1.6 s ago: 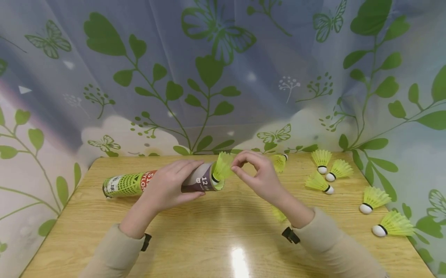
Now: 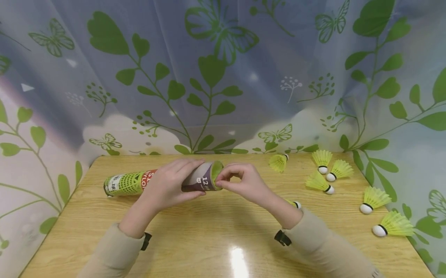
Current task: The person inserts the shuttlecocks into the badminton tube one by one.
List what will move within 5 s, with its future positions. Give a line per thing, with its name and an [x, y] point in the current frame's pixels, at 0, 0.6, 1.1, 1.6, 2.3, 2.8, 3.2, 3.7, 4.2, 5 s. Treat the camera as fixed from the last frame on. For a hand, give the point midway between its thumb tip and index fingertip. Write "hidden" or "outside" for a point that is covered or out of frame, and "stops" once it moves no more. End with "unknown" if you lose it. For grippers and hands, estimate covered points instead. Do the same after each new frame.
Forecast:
yellow shuttlecock: [294, 205] [294, 205] [294, 205] [294, 205] [294, 205] [294, 205] [294, 205] [285, 208] [285, 209] [292, 209]
right hand: [218, 181] [218, 183] [224, 182] [239, 182] [263, 185] [276, 190] [282, 196] [279, 199] [277, 199] [281, 196]

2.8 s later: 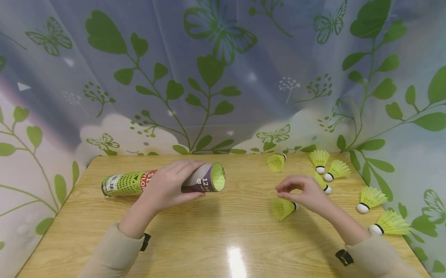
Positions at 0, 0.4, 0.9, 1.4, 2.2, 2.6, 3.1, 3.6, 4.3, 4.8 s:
yellow shuttlecock: [284, 208] [284, 208] [283, 207] [284, 207] [291, 207] [286, 204] [281, 189] [267, 170] [238, 161] [226, 166]
right hand: [274, 190] [280, 196] [278, 199] [275, 199] [280, 196] [284, 192] [282, 179] [272, 163] [246, 155] [233, 162]

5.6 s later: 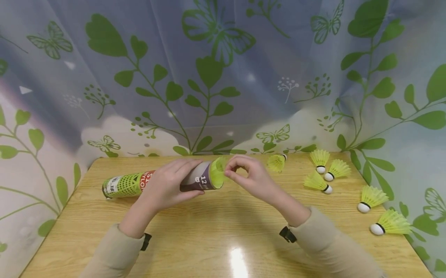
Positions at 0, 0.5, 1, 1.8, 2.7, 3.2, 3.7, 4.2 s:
right hand: [224, 172] [219, 176] [216, 178] [228, 168] [262, 158] [275, 159] [281, 159] [279, 160]

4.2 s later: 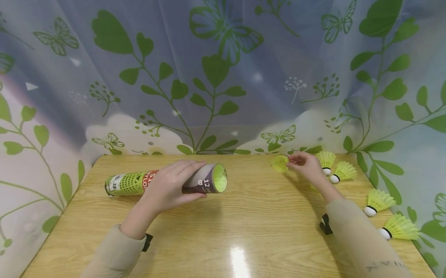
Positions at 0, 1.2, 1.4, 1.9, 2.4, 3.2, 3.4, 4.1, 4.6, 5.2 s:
yellow shuttlecock: [281, 164] [284, 162] [285, 162] [283, 161] [283, 160] [284, 159] [282, 158] [268, 154] [259, 153] [248, 163]
right hand: [284, 161] [288, 157] [289, 156] [286, 157] [286, 157] [289, 153] [287, 151] [274, 146] [266, 143] [254, 151]

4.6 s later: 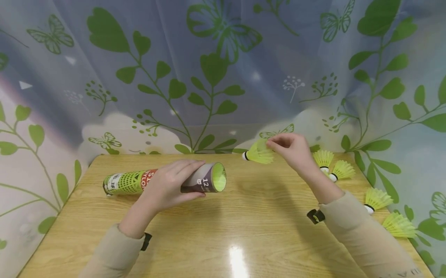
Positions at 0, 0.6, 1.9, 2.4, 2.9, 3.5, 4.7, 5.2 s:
yellow shuttlecock: [258, 153] [245, 162] [222, 179] [219, 178] [217, 178] [217, 179] hidden hidden
right hand: [264, 143] [253, 151] [230, 172] [227, 171] [222, 171] [221, 172] [260, 170] [283, 168]

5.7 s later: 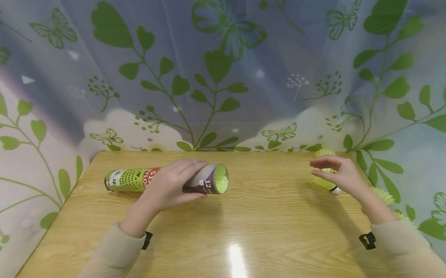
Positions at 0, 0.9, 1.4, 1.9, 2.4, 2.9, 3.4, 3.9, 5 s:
yellow shuttlecock: [326, 183] [326, 183] [329, 183] [331, 187] [328, 178] [322, 173] [304, 165] [286, 162] [238, 164]
right hand: [308, 166] [316, 168] [318, 170] [321, 173] [326, 168] [318, 163] [305, 158] [290, 156] [249, 161]

